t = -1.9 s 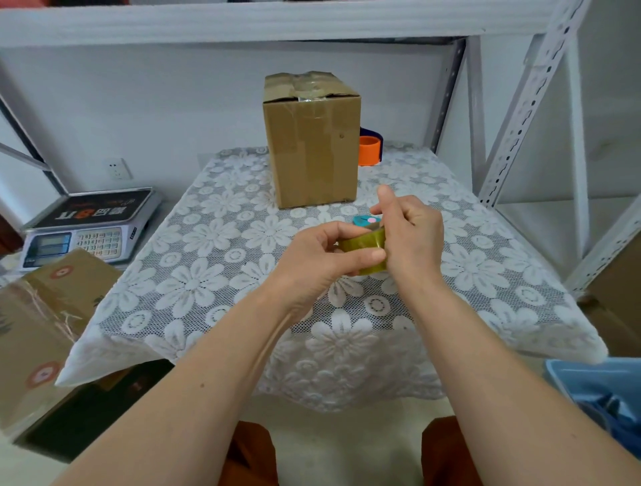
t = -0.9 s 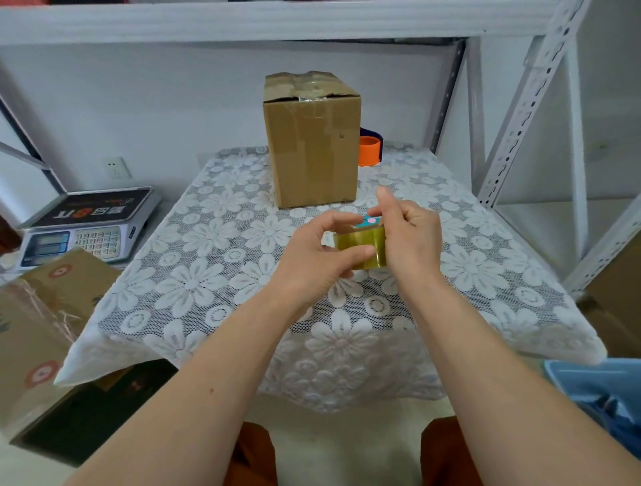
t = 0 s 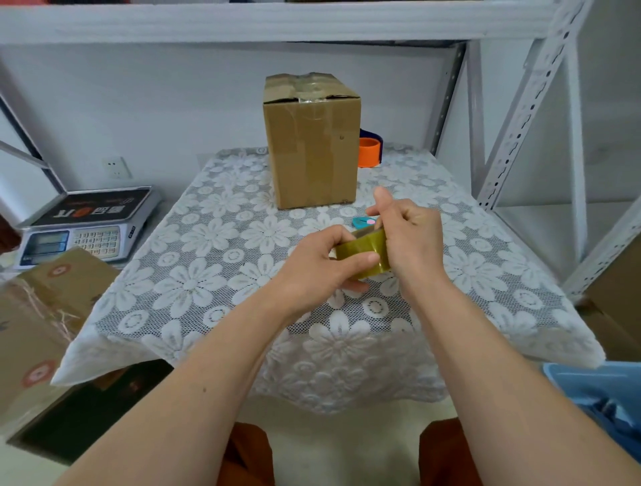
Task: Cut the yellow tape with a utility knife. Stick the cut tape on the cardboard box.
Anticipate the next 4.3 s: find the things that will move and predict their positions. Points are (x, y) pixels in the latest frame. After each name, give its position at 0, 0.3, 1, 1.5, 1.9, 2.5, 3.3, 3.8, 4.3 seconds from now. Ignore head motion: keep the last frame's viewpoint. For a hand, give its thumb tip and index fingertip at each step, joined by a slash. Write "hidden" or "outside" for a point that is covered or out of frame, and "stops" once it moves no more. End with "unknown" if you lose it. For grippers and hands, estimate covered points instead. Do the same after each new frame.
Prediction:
yellow tape roll: (363, 253) (361, 228) (360, 229) (361, 227) (360, 229) (362, 231) (332, 218) stops
left hand: (375, 258)/(360, 259) (364, 242)/(367, 243) (376, 239)/(370, 244) (377, 247)/(370, 246) (386, 249)/(376, 247) (370, 231)/(377, 239) (326, 210)/(324, 219) stops
right hand: (379, 185)/(372, 230) (386, 185)/(365, 188) (385, 185)/(363, 185) (384, 184)/(363, 183) (380, 186)/(359, 184) (383, 180)/(366, 182) (335, 226)/(325, 224) (339, 218)/(334, 219) (343, 214)/(335, 213)

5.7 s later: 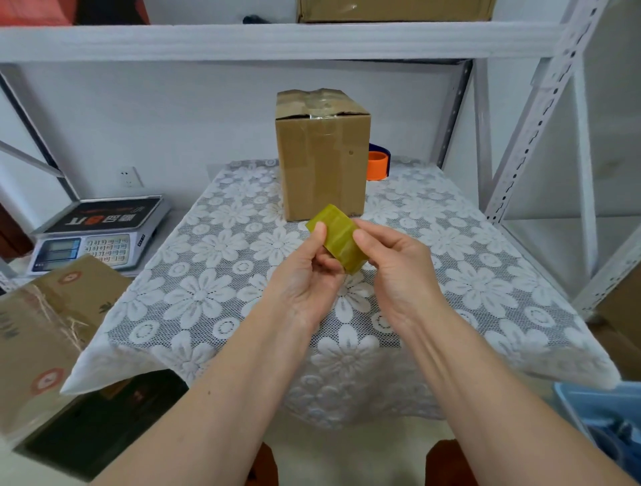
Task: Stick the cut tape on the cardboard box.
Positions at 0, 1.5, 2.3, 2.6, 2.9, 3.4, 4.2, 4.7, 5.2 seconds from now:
yellow tape roll: (338, 238) (334, 225) (327, 217) (331, 219) (335, 219) (335, 221) (342, 217) (336, 219) (332, 214)
left hand: (330, 228)/(334, 230) (337, 223)/(332, 226) (345, 228)/(343, 224) (345, 227)/(347, 222) (348, 226)/(354, 221) (348, 228)/(349, 220) (354, 229)/(362, 220) (346, 225)/(348, 221) (350, 223)/(348, 215)
right hand: (352, 236)/(350, 222) (361, 230)/(372, 217) (353, 232)/(353, 234) (355, 229)/(356, 230) (350, 224)/(358, 222) (362, 220)/(363, 225) (368, 216)/(370, 224) (369, 219)/(365, 227) (372, 226)/(372, 213)

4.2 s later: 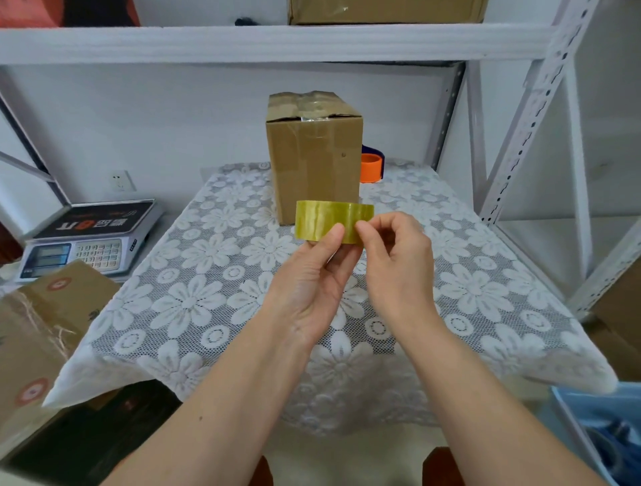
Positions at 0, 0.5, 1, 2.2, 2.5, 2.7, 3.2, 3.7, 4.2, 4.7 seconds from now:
yellow tape roll: (334, 221) (327, 223) (323, 218) (313, 219) (312, 212) (310, 217) (328, 198) (327, 213) (327, 216) (324, 221)
left hand: (345, 233)/(354, 224) (337, 230)/(340, 225) (341, 227)/(339, 219) (322, 222)/(319, 219) (318, 211)/(323, 222) (311, 212)/(316, 221) (339, 227)/(327, 208) (341, 226)/(341, 221) (337, 227)/(343, 229) (343, 241)/(345, 215)
right hand: (360, 220)/(362, 228) (360, 222)/(357, 231) (364, 230)/(364, 217) (351, 230)/(355, 240) (346, 233)/(339, 242) (342, 239)/(335, 249) (354, 220)/(364, 230) (351, 218)/(361, 233) (348, 229)/(350, 231) (352, 226)/(351, 230)

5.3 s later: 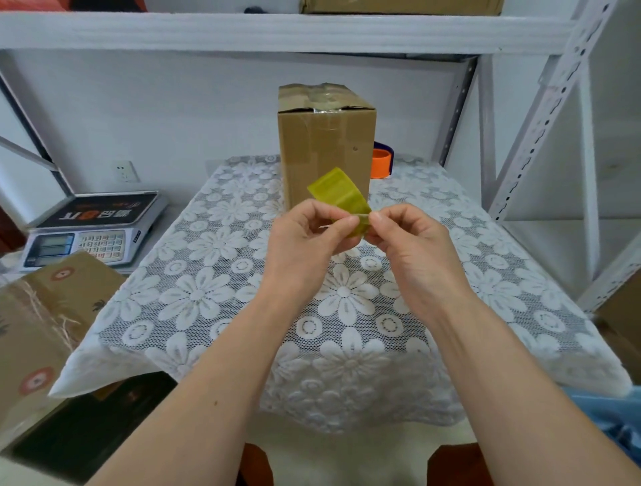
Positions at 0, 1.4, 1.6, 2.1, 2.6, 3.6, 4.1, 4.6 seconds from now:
yellow tape roll: (340, 201) (348, 228) (351, 238) (370, 249) (373, 249) (370, 236) (393, 221) (421, 166)
left hand: (356, 221)/(350, 222) (345, 233)/(334, 216) (340, 231)/(345, 222) (372, 242)/(367, 232) (355, 220)/(363, 235) (345, 227)/(339, 211) (348, 223)/(346, 219) (377, 159)/(362, 177)
right hand: (367, 217)/(368, 221) (382, 226)/(374, 209) (354, 244)/(347, 229) (371, 232)/(373, 231) (384, 221)/(374, 216) (458, 198)/(408, 216) (379, 254)/(408, 264) (419, 179)/(421, 177)

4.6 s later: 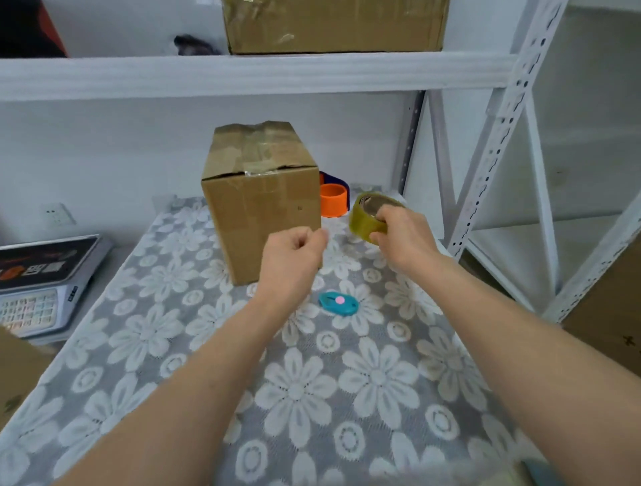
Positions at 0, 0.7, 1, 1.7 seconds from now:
small teal utility knife: (339, 303) (339, 303) (342, 294) (396, 213)
left hand: (322, 227)/(305, 256) (312, 242)/(301, 267) (311, 248)/(302, 274) (342, 254)/(370, 257)
right hand: (375, 230)/(377, 226) (329, 264)/(335, 263) (328, 310)/(335, 292) (418, 221)/(404, 220)

